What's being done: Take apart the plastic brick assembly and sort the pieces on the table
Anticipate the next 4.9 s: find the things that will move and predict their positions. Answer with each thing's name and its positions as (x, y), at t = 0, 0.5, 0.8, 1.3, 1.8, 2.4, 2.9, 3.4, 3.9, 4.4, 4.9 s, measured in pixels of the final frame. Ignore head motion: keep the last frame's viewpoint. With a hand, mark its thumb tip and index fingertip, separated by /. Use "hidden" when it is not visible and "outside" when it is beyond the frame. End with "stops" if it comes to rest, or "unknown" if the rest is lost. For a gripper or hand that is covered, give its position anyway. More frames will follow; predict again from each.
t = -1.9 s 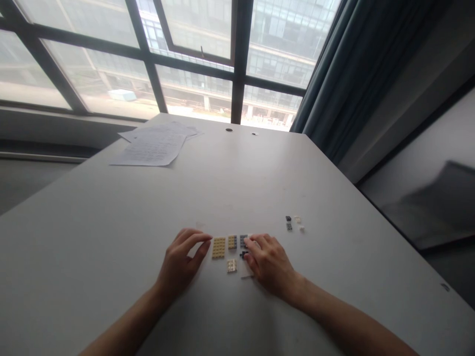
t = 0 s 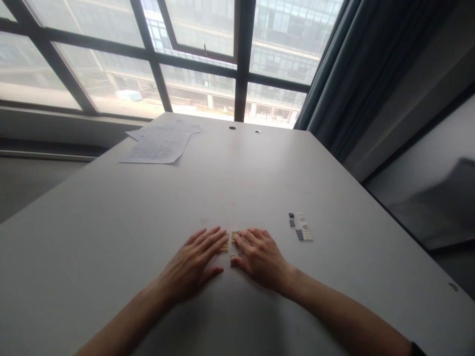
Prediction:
tan and gray brick group: (235, 237) (260, 230) (283, 229) (290, 240) stops
large tan brick group: (224, 244) hidden hidden hidden (288, 222) (281, 220) stops
left hand: (222, 268)/(230, 240) (231, 264)/(239, 231) (266, 254)/(264, 224) (295, 253)/(289, 224) (292, 241)/(286, 214) (282, 244)/(280, 220) (285, 246)/(285, 223) (284, 244)/(283, 224) (281, 240)/(280, 218) (269, 234)/(269, 216) (242, 226)/(244, 210)
right hand: (230, 260)/(232, 239) (259, 248)/(258, 231) (285, 243)/(281, 230) (296, 256)/(290, 241) (299, 256)/(292, 242) (291, 232)/(285, 226) (292, 231)/(285, 224) (292, 231)/(286, 224) (300, 225)/(293, 219) (296, 229)/(289, 224) (300, 227)/(293, 222)

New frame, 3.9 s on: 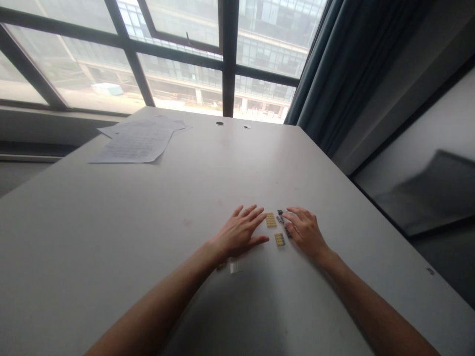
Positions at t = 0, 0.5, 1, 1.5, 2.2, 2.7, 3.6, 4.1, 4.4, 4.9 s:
black cross-shaped brick: (236, 251) (236, 251) (236, 251) (236, 251) (259, 253) (285, 250) stops
white square plate: (236, 267) (236, 267) (236, 267) (236, 267) (236, 267) (236, 267) (237, 263) (271, 272) (303, 266) (305, 251)
left hand: (268, 239)/(268, 216) (256, 234)/(257, 215) (228, 227)/(231, 210) (212, 299)/(224, 263) (212, 291)/(221, 262) (212, 292)/(221, 263) (209, 335)/(229, 273) outside/(247, 288) outside/(292, 285) (300, 335)/(303, 273)
right hand: (288, 223)/(282, 216) (284, 226)/(278, 222) (288, 225)/(282, 219) (250, 264)/(244, 254) (260, 271)/(256, 257) (290, 267)/(284, 253) (230, 312)/(229, 274) (270, 316)/(263, 286) (307, 294)/(297, 273) (308, 269)/(300, 256)

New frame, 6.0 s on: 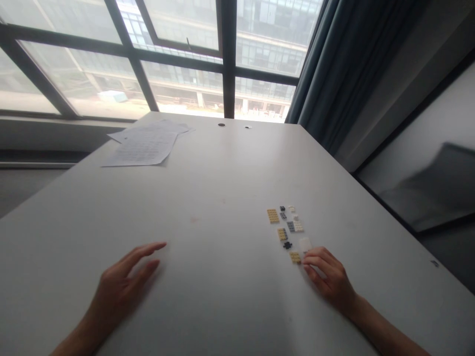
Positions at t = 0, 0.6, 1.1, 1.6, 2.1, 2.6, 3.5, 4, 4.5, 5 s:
pile of mixed bricks: hidden hidden hidden hidden (256, 222) (234, 233) (214, 241) (194, 237) (165, 225) (144, 219)
left hand: (156, 260)/(161, 245) (114, 313)/(102, 243) outside/(209, 275) (205, 310)/(216, 262) (230, 266)/(228, 215) (230, 253)/(233, 214) (218, 266)/(221, 227) (205, 243)/(200, 218) (172, 229)/(168, 208) (180, 235)/(180, 211)
right hand: (310, 268)/(305, 267) (356, 270)/(320, 214) (263, 352)/(241, 275) (271, 273)/(277, 237) (251, 246)/(247, 211) (238, 260)/(244, 219) (231, 248)/(228, 226) (203, 231)/(196, 221) (203, 236)/(197, 220) (213, 237)/(209, 222)

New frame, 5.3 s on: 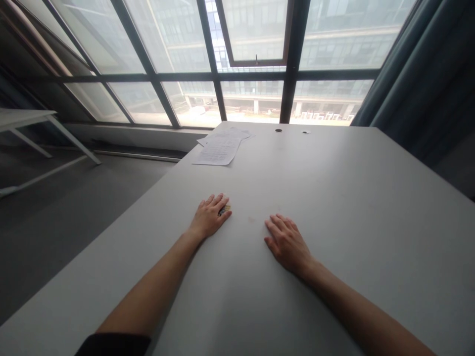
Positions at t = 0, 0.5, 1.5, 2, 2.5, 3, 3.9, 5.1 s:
pile of mixed bricks: (223, 210) (219, 207) (219, 207) (219, 207) (231, 203) (296, 230) (285, 219) (281, 218)
left hand: (230, 212)/(230, 199) (217, 209)/(210, 189) (269, 323)/(284, 262) (260, 272)/(267, 255) (238, 208)/(232, 191) (297, 235)/(299, 213) (279, 223)/(281, 204) (267, 221)/(270, 205)
right hand: (268, 237)/(266, 222) (351, 232)/(325, 208) unknown

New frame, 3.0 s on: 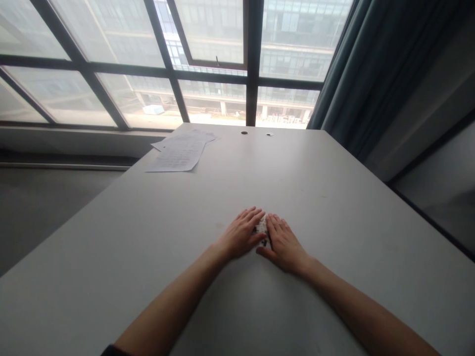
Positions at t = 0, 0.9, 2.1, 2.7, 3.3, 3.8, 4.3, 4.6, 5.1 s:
pile of mixed bricks: (261, 229) (251, 221) (248, 220) (250, 218) stops
left hand: (264, 235)/(265, 213) (247, 225)/(249, 207) (235, 225)/(238, 209) (235, 222)/(236, 210) (241, 229)/(244, 219) (231, 222)/(230, 220) (220, 224)/(215, 230) (214, 224)/(210, 231) (210, 223)/(207, 230)
right hand: (257, 249)/(265, 218) (243, 246)/(258, 214) (252, 235)/(258, 208) (261, 226)/(261, 210) (264, 223)/(264, 221) (270, 231)/(268, 227) (275, 245)/(279, 252) (276, 247)/(281, 253) (275, 252)/(277, 256)

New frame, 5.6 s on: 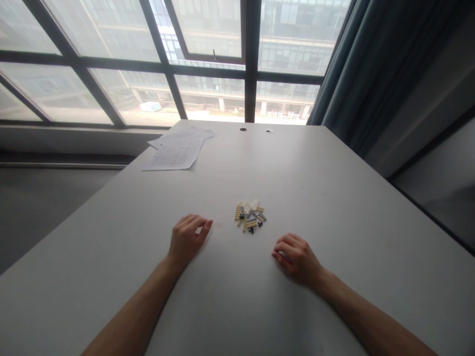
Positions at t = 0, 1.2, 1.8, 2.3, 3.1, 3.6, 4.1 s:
long tan brick: (238, 213) (238, 213) (231, 217) (230, 232) (244, 240) stops
left hand: (210, 222)/(207, 230) (231, 231)/(235, 215) (231, 225)/(230, 225) (223, 233)/(227, 235) (239, 235)/(238, 237) (243, 247)/(242, 233) (242, 245)/(241, 231)
right hand: (275, 252)/(277, 257) (273, 254)/(275, 258) (273, 254)/(275, 258) (273, 255)/(274, 258) (249, 243)/(251, 246) (253, 239)/(245, 232) (254, 239)/(248, 231)

